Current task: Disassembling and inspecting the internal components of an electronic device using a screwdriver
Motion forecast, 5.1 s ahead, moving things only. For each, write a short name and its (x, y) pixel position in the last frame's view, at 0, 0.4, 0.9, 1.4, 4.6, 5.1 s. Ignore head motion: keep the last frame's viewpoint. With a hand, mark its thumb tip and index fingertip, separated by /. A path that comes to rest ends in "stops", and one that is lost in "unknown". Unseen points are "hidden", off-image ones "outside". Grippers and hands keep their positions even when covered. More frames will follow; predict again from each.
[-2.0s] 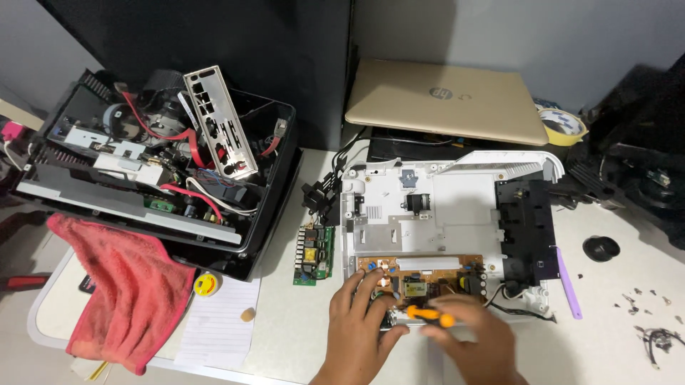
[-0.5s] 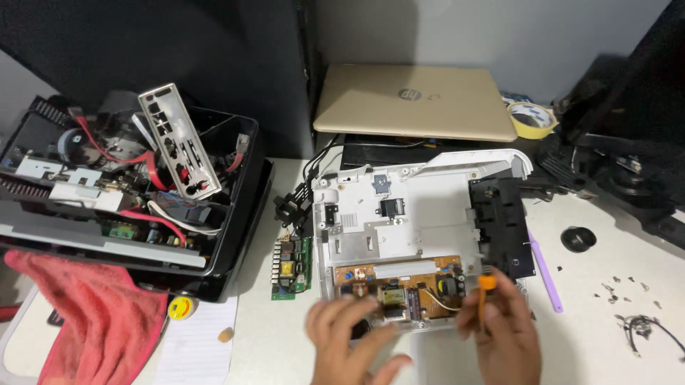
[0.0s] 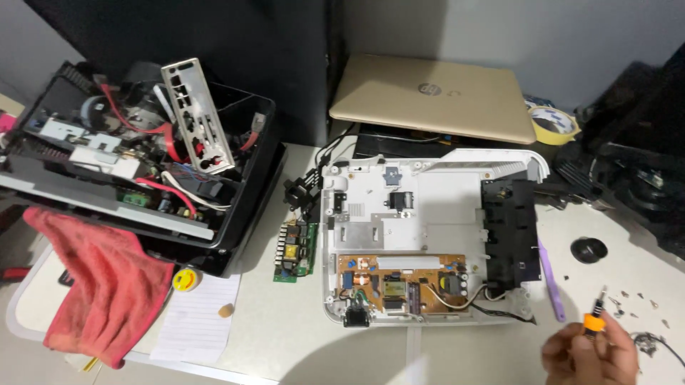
orange and black screwdriver: (594, 323) (658, 339) outside outside outside outside
right hand: (580, 341)/(605, 315) (652, 338)/(684, 330) outside outside outside outside

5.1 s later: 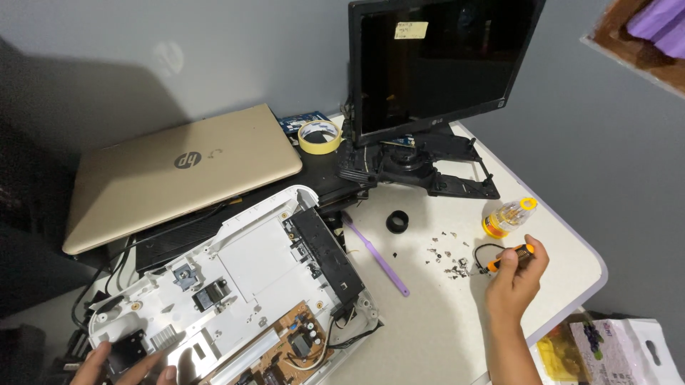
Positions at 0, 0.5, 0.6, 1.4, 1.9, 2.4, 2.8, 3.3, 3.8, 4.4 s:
orange and black screwdriver: (510, 258) (507, 262) (499, 267) (298, 347) (304, 342) (302, 361) outside (335, 364) (335, 362) outside
right hand: (513, 252)/(527, 239) (514, 258)/(530, 243) (507, 264)/(522, 248) (304, 344)/(302, 304) (314, 341)/(311, 300) (311, 364)/(312, 323) outside/(319, 348) (351, 339)/(330, 352) (351, 335)/(329, 351) outside/(317, 361)

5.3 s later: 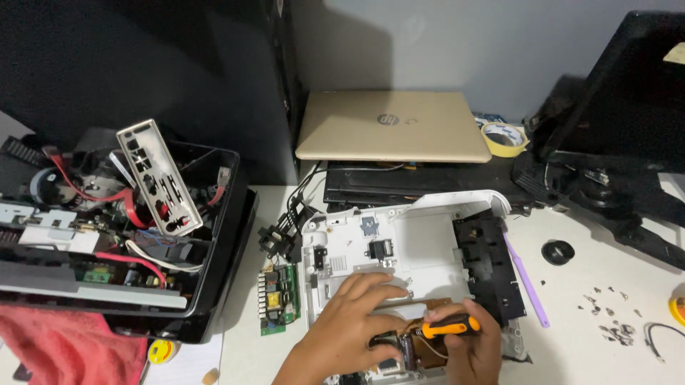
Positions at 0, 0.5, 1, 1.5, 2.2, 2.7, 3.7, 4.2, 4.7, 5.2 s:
orange and black screwdriver: (447, 327) (453, 339) (443, 356) (447, 356) (442, 353) (443, 354) (453, 359) (450, 363) (442, 359) (443, 351)
left hand: (403, 356)/(407, 328) (407, 352)/(410, 313) (401, 352)/(405, 310) (400, 355)/(401, 331) (405, 357)/(405, 333) (408, 359)/(397, 334) (401, 339)/(394, 342) (401, 341)/(393, 342) (404, 339)/(397, 342) (407, 349)/(410, 327)
right hand: (455, 335)/(468, 299) (459, 342)/(453, 314) (456, 372)/(452, 346) outside/(462, 376) (467, 371)/(463, 384) (468, 373)/outside (477, 376)/(465, 367) outside (455, 383)/(462, 364) (454, 368)/(453, 360)

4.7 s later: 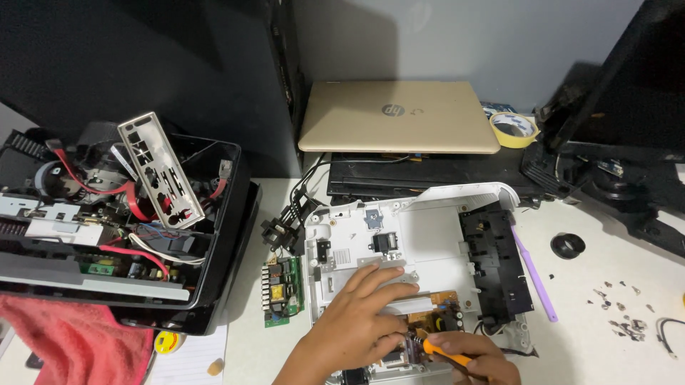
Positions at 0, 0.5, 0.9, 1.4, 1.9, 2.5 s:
left hand: (407, 334)/(400, 336) (410, 344)/(414, 322) (409, 344)/(411, 322) (407, 345)/(410, 325) (407, 345)/(410, 324) (410, 348)/(400, 331)
right hand: (459, 379)/(467, 359) (458, 363)/(458, 355) (455, 359)/(460, 366) (458, 351)/(467, 366) (458, 355)/(470, 371) (461, 363)/outside

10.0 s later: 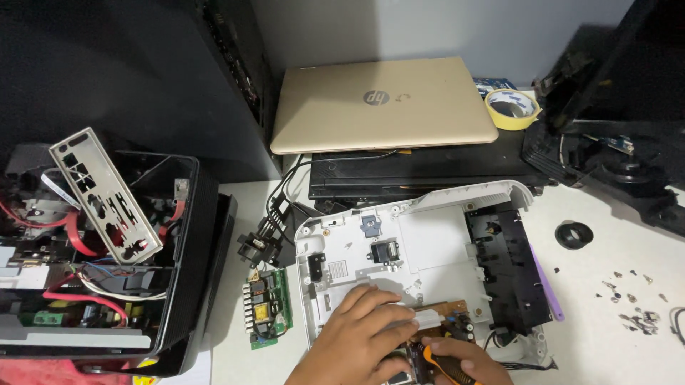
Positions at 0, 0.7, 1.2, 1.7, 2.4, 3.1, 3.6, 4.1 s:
orange and black screwdriver: (444, 366) (439, 371) (438, 370) (441, 369) (441, 366) (427, 354) (426, 352) (418, 354)
right hand: (455, 383)/(453, 356) (458, 376)/(430, 355) (455, 375)/(431, 354) (462, 371)/(434, 351) (461, 369)/(433, 347) (442, 366)/(434, 342) outside/(434, 356) outside/(426, 362)

